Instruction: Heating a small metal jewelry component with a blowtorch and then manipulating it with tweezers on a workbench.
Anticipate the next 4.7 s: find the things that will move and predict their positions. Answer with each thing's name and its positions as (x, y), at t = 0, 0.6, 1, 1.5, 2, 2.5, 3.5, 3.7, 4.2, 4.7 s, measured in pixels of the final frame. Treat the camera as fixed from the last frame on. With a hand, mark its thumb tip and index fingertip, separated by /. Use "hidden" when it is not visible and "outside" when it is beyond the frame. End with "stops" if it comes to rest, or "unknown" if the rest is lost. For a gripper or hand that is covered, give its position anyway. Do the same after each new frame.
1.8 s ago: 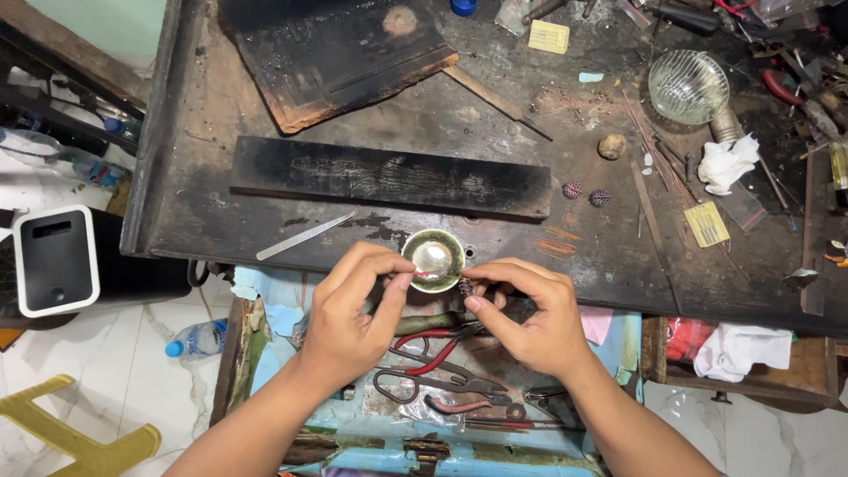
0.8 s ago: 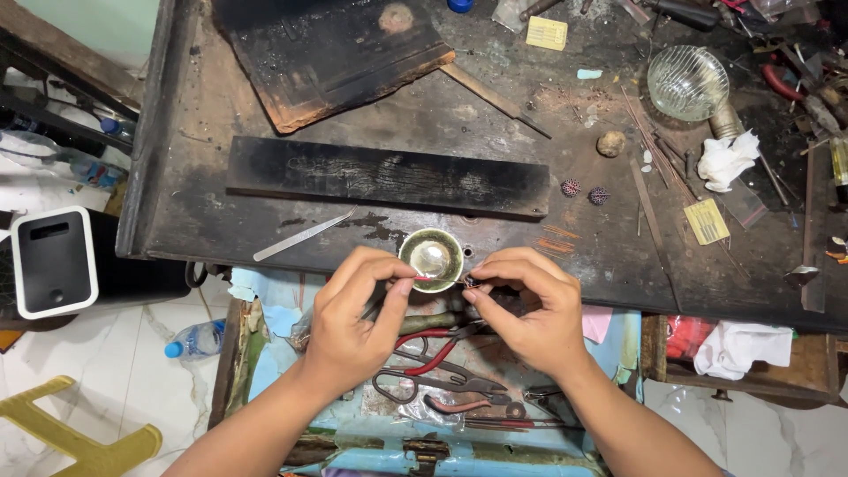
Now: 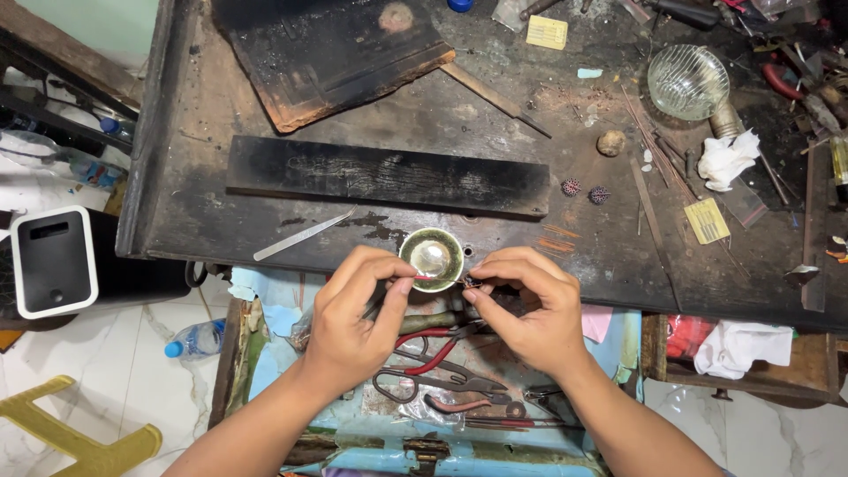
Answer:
thin red-handled applicator: (428, 277) (427, 278) (426, 279) (426, 278) (406, 255) (409, 256) (419, 269) stops
beaded metal jewelry piece: (469, 282) (468, 282) (469, 282) (470, 282) (480, 272) (481, 269) (475, 276) (475, 278) (472, 282) (471, 285)
right hand: (466, 286)/(474, 274) (466, 286)/(473, 275) (465, 286)/(473, 275) (465, 286)/(472, 274) (477, 279)/(485, 261) (478, 281)/(488, 259) (471, 282)/(479, 262) (471, 284)/(477, 264) (468, 291)/(474, 272) (466, 295)/(476, 278)

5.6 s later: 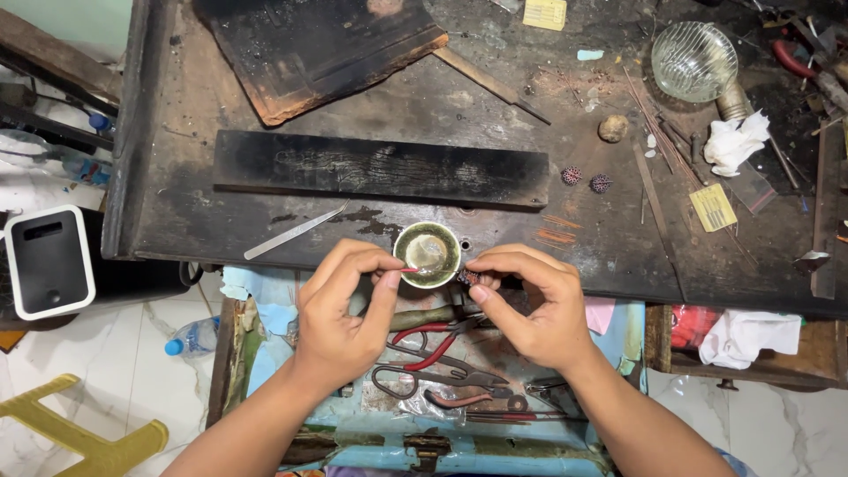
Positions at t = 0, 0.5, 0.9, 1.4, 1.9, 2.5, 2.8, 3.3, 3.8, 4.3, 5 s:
thin red-handled applicator: (416, 270) (419, 273) (422, 274) (422, 274) (421, 275) (402, 249) stops
beaded metal jewelry piece: (469, 277) (469, 278) (470, 277) (469, 277) (469, 276) (472, 278) (463, 298) (459, 318) (455, 320) (458, 325) (461, 330)
left hand: (391, 266)/(402, 264) (393, 269)/(404, 267) (395, 271)/(406, 269) (395, 269)/(406, 267) (395, 271)/(406, 269) (390, 262)/(388, 243) (435, 303)/(433, 287) (445, 315)/(447, 305) (442, 321)/(439, 317) (444, 323)/(438, 323) (444, 331)/(450, 315)
right hand: (470, 283)/(471, 269) (476, 280)/(473, 270) (476, 279)/(473, 270) (477, 279)/(473, 271) (475, 279)/(472, 271) (474, 283)/(477, 270) (473, 306)/(472, 288) (466, 324)/(467, 307) (463, 326)/(471, 298) (467, 327)/(467, 314) (468, 333)/(472, 318)

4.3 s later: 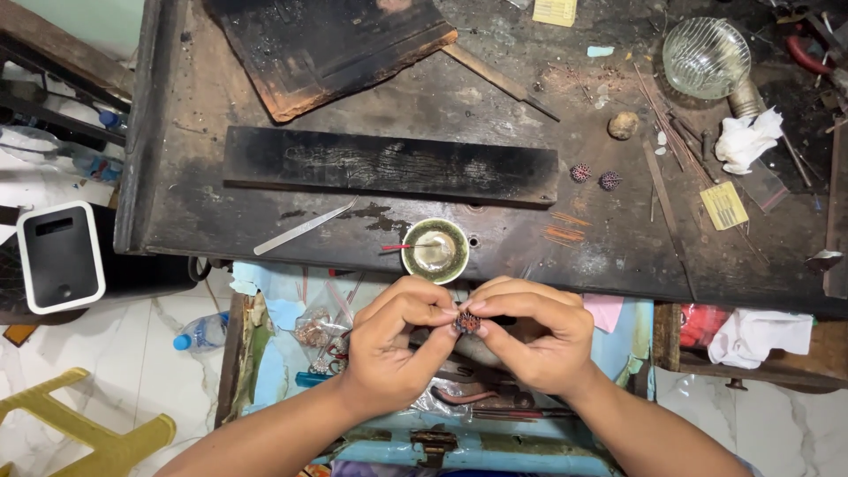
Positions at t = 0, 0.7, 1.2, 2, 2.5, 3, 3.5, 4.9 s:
beaded metal jewelry piece: (466, 322) (469, 327) (464, 325) (463, 325) (463, 324) (463, 323) (465, 320) (493, 280)
left hand: (452, 320)/(446, 320) (453, 328)/(458, 312) (447, 326)/(447, 312) (449, 327)/(448, 318) (450, 327)/(450, 316) (448, 325)/(449, 316) (449, 319)/(454, 305) (389, 252)/(392, 252)

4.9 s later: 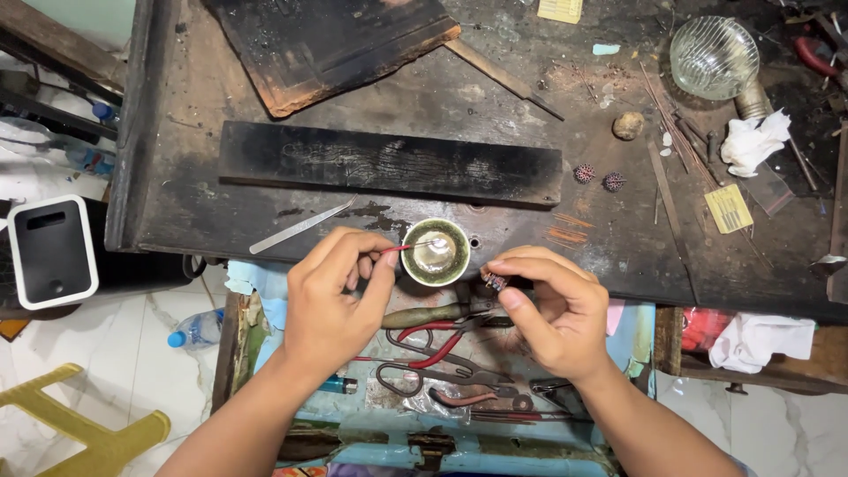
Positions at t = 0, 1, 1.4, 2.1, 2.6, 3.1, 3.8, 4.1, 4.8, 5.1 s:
thin red-handled applicator: (408, 246) (411, 247) (416, 255) (422, 256) (417, 267) (429, 277) stops
beaded metal jewelry piece: (494, 281) (481, 264) (481, 265) (481, 264) (484, 263) (479, 272) stops
left hand: (388, 251)/(391, 252) (391, 251)/(395, 255) (395, 256)/(400, 263) (398, 259)/(403, 265) (400, 265)/(406, 269) (409, 277)/(414, 278) stops
right hand: (501, 289)/(496, 270) (489, 273)/(487, 255) (486, 274)/(486, 256) (488, 274)/(486, 255) (481, 271)/(484, 250) (474, 278)/(484, 264) stops

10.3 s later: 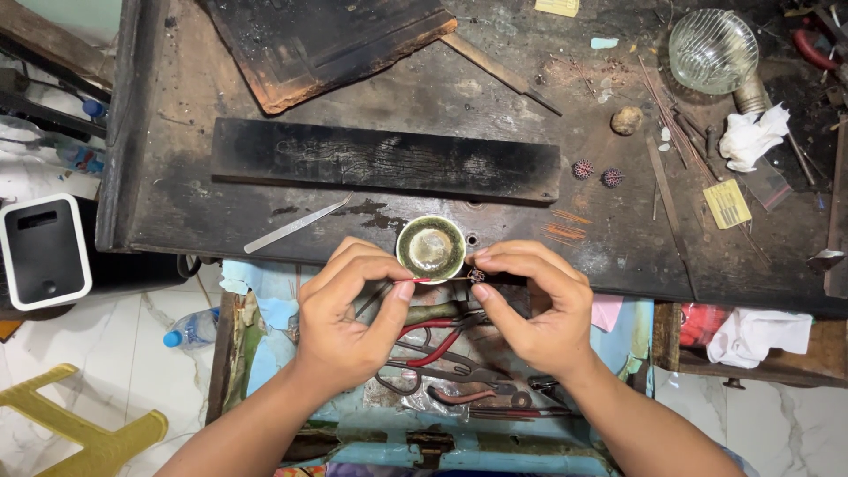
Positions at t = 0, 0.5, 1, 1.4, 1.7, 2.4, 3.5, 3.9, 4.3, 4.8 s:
thin red-handled applicator: (428, 280) (428, 281) (426, 282) (425, 280) (427, 282) (409, 261) stops
beaded metal jewelry piece: (476, 276) (476, 277) (476, 276) (475, 277) (475, 278) (475, 279) (463, 311) (457, 320) (400, 259) (392, 151)
left hand: (408, 277)/(409, 280) (408, 278)/(411, 280) (406, 281)/(408, 282) (405, 280)/(408, 280) (407, 281)/(410, 282) (393, 263)/(398, 268) (455, 325)/(448, 300) (450, 318)/(450, 301) (408, 271)/(398, 237) (381, 164)/(373, 140)
right hand: (472, 281)/(480, 268) (473, 282)/(481, 268) (473, 281)/(481, 268) (472, 284)/(480, 269) (472, 283)/(478, 270) (472, 285)/(479, 270) (468, 324)/(469, 308) (461, 328)/(464, 312) (465, 321)/(470, 290) (419, 415)/(409, 389)

